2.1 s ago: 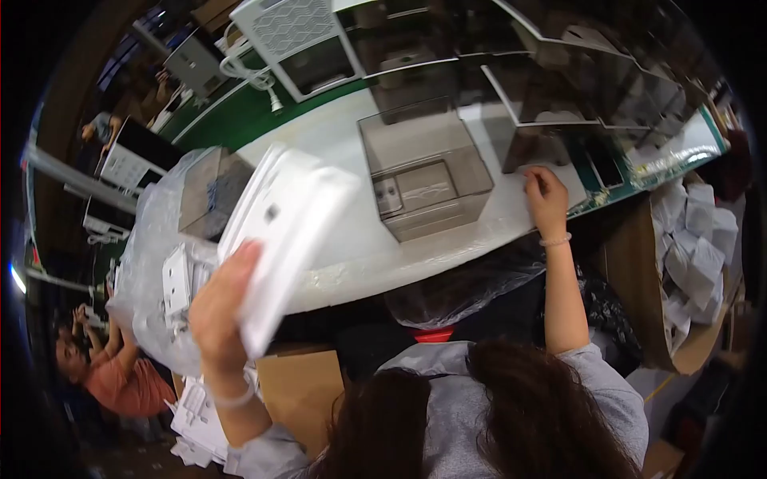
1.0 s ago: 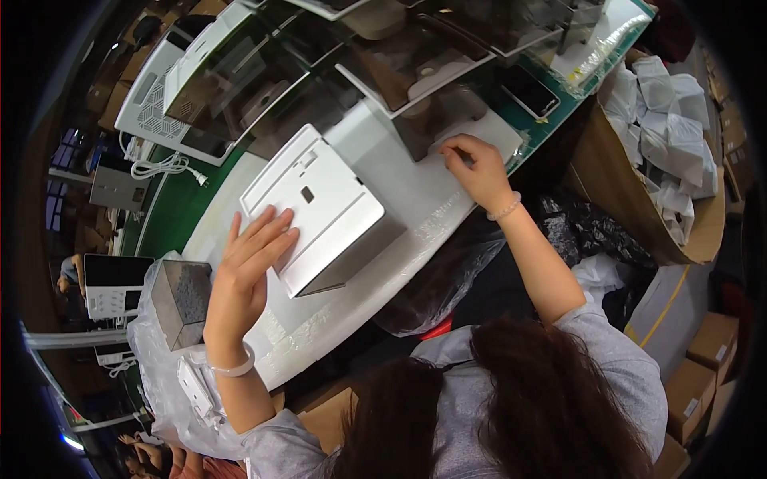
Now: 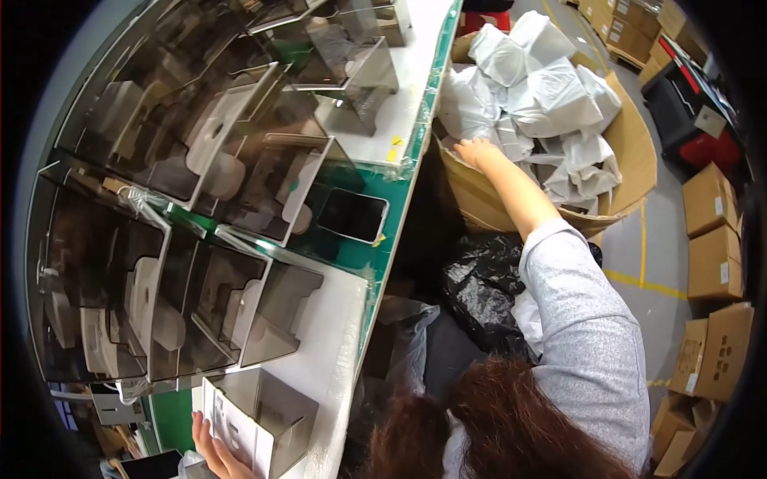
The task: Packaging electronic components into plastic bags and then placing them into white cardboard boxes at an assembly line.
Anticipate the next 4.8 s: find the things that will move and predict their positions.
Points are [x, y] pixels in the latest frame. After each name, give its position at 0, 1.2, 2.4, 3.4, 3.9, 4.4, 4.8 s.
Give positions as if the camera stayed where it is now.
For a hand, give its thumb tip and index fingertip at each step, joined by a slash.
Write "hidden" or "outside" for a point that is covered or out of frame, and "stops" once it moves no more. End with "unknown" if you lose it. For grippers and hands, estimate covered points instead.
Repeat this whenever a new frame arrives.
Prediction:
white plastic tank lid: [236, 431] [183, 380] [174, 452] stops
smoky transparent plastic tank: [282, 419] [215, 386] [207, 450] stops
smoky transparent plastic tank: hidden hidden hidden hidden hidden [349, 395] outside
white plastic bag: [470, 110] [337, 355] [209, 375] [271, 415] [310, 374] [376, 343] [445, 224]
left hand: [213, 436]/[199, 416] [198, 395]/[187, 413] [136, 423]/[142, 406] [183, 423]/[139, 371] [336, 452]/[317, 431] [374, 440]/[374, 428] outside
right hand: [465, 157]/[459, 149] [297, 288]/[289, 293] [115, 283]/[117, 267] [186, 373]/[170, 341] [270, 202]/[268, 220] [420, 145]/[400, 154] [504, 152]/[488, 152]

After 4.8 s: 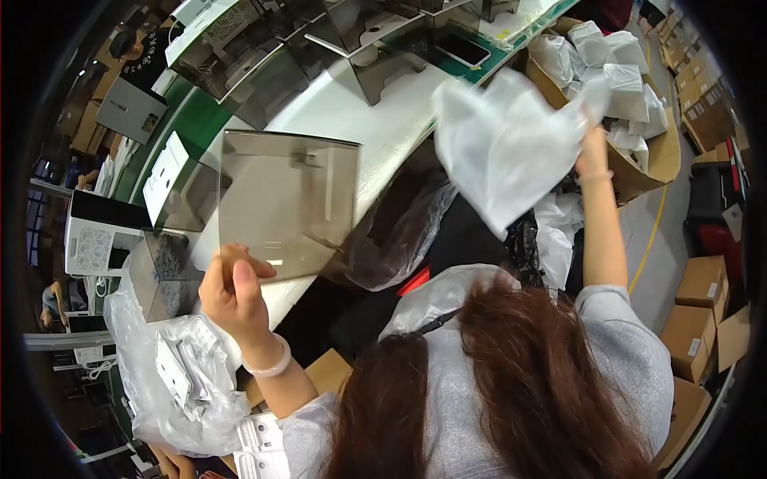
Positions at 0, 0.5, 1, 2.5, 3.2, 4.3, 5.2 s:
smoky transparent plastic tank: [288, 204] [262, 182] [226, 226] [312, 151] [312, 151] [350, 122] [331, 183]
white plastic tank lid: hidden hidden hidden hidden hidden outside [269, 159]
white plastic bag: [509, 144] [503, 235] [534, 252] hidden hidden hidden hidden
left hand: [238, 257]/[248, 270] [210, 211]/[211, 202] [169, 191]/[176, 177] [170, 250]/[167, 245] [272, 324]/[266, 328] outside [234, 205]/[232, 188]
right hand: [578, 109]/[565, 106] [534, 253]/[528, 241] [511, 226]/[514, 220] [378, 142]/[359, 126] [368, 152]/[346, 155] [350, 142]/[344, 135] [397, 121]/[396, 117]

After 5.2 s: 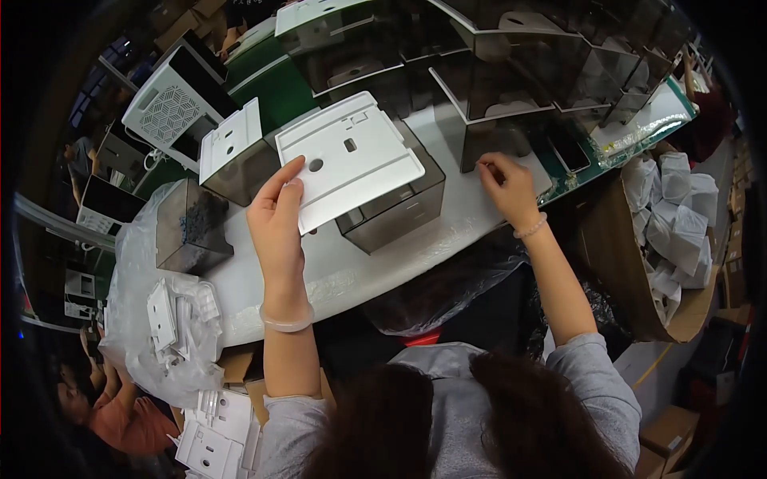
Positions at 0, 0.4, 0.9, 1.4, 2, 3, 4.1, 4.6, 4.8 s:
white plastic tank lid: [230, 140] [230, 140] [230, 140] [230, 140] [205, 155] [210, 126] hidden hidden hidden
smoky transparent plastic tank: [248, 175] [248, 175] [248, 175] [248, 175] [231, 177] [227, 140] [265, 113] stops
smoky transparent plastic tank: [395, 206] [395, 206] [395, 206] hidden hidden hidden [316, 244] [199, 218] [201, 221]
white plastic tank lid: [348, 158] [348, 182] [379, 172] [403, 197] [403, 197] [403, 197] [294, 210] [174, 189] [178, 192]
left hand: [294, 184]/[299, 164] [294, 202]/[298, 182] [384, 214]/[387, 159] [294, 184]/[232, 179] [248, 174]/[206, 173] [250, 146]/[247, 155] [250, 234]/[242, 199] [179, 236]/[175, 227] [184, 235]/[179, 226]
right hand: [481, 170]/[482, 164] [475, 180]/[474, 175] [494, 177]/[493, 173] [520, 181]/[519, 180] [532, 194]/[532, 194] [544, 208]/[543, 206] [492, 178]/[491, 175] [678, 232]/[691, 231] [678, 243]/[683, 236]

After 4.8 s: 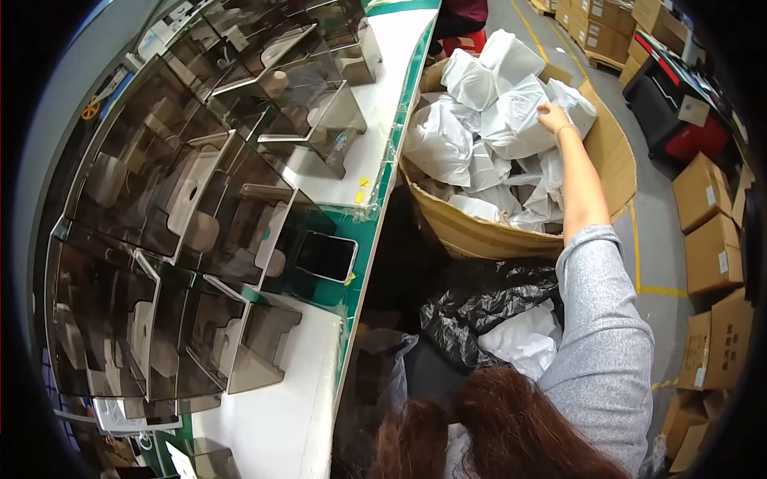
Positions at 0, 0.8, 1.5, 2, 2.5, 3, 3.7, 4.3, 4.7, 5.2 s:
smoky transparent plastic tank: [213, 462] outside stops
white plastic tank lid: [180, 461] [196, 466] stops
smoky transparent plastic tank: hidden hidden hidden hidden hidden [319, 460] outside [254, 478] [246, 422] [279, 396]
white plastic bag: [518, 117] [369, 357] [278, 352] [236, 332] [234, 343] [251, 349] [295, 389] [536, 287] [516, 278] hidden
left hand: outside/[204, 477] [349, 458]/[308, 424] [246, 421]/[229, 404] [154, 432]/[135, 410] [163, 425]/[138, 402] [114, 465]/[88, 411] outside outside [256, 461]/[256, 420] [271, 466]/[276, 451]
right hand: [540, 115]/[538, 104] [371, 300]/[354, 285] [243, 300]/[236, 288] [162, 293]/[145, 285] [139, 312]/[114, 300] [110, 368]/[104, 329] [243, 391]/[215, 380] [572, 257]/[575, 242] [490, 284]/[500, 278] [382, 349]/[341, 337]

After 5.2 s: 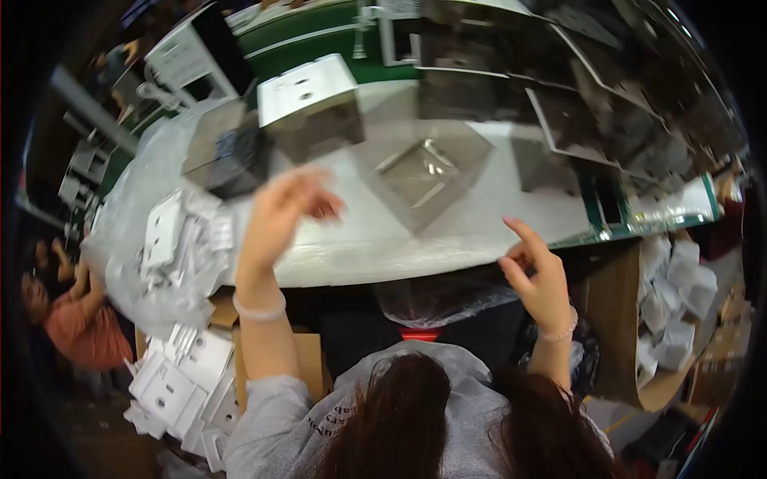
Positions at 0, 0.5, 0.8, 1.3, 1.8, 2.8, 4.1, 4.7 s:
smoky transparent plastic tank: [422, 171] [476, 187] [509, 172] [437, 200] [437, 200] [492, 168] [438, 215] [438, 215]
white plastic tank lid: hidden hidden hidden hidden hidden [209, 371] [230, 185] [446, 144]
left hand: [314, 183]/[332, 183] [258, 149]/[258, 145] [269, 119]/[267, 117] [381, 176]/[374, 164] [232, 309]/[233, 295] [192, 361]/[171, 332] [222, 245]/[212, 212] [372, 145]/[393, 133]
right hand: [504, 264]/[508, 221] [543, 167]/[545, 178] [556, 122]/[543, 123] [420, 197]/[390, 167] [501, 155]/[485, 144] [481, 171]/[484, 160] [435, 148]/[441, 148] [513, 203]/[517, 206]

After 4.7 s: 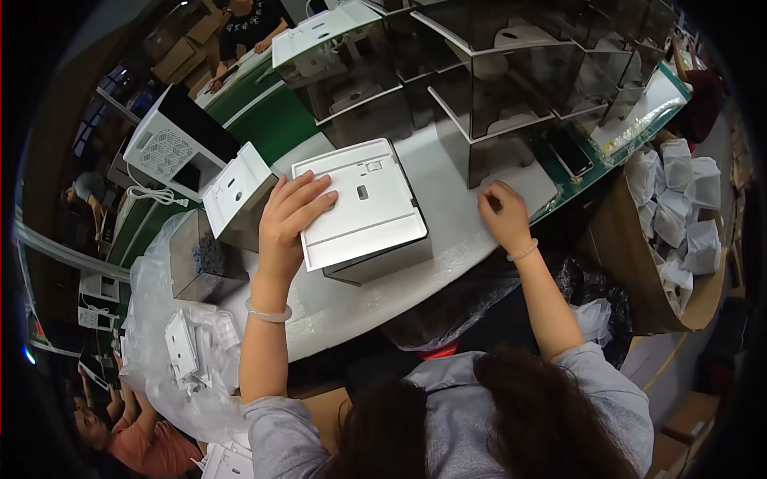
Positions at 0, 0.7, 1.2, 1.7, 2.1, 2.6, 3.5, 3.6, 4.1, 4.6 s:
smoky transparent plastic tank: [249, 219] [249, 219] [249, 219] [249, 219] [257, 193] [236, 199] [226, 171] [230, 162] [230, 162] hidden
white plastic tank lid: [236, 188] [236, 188] [236, 188] [236, 188] [248, 157] [214, 177] hidden hidden hidden hidden
smoky transparent plastic tank: [381, 261] [381, 261] [411, 239] [394, 242] [394, 242] [394, 242] hidden hidden [428, 234] [350, 239]
white plastic tank lid: [357, 204] [367, 214] [371, 199] [399, 180] [399, 180] [399, 180] [399, 180] [399, 180] [362, 191] [286, 214]
tank wrapped in white bag: hidden hidden hidden hidden hidden hidden hidden hidden [652, 176] [621, 179]
left hand: [322, 213]/[334, 194] [391, 240]/[408, 197] [333, 155]/[334, 156] [297, 219]/[242, 225] [307, 178]/[254, 170] [263, 189]/[217, 192] [251, 166]/[212, 180] [260, 165]/[236, 163] [312, 256]/[274, 210] [263, 271]/[231, 241]
right hand: [482, 196]/[486, 197] [491, 202]/[496, 206] [483, 195]/[484, 198] [502, 197]/[505, 202] [523, 206]/[524, 212] [545, 226]/[545, 230] [539, 252]/[546, 252] [534, 251]/[538, 248] [586, 192]/[586, 195] [619, 177]/[620, 159]

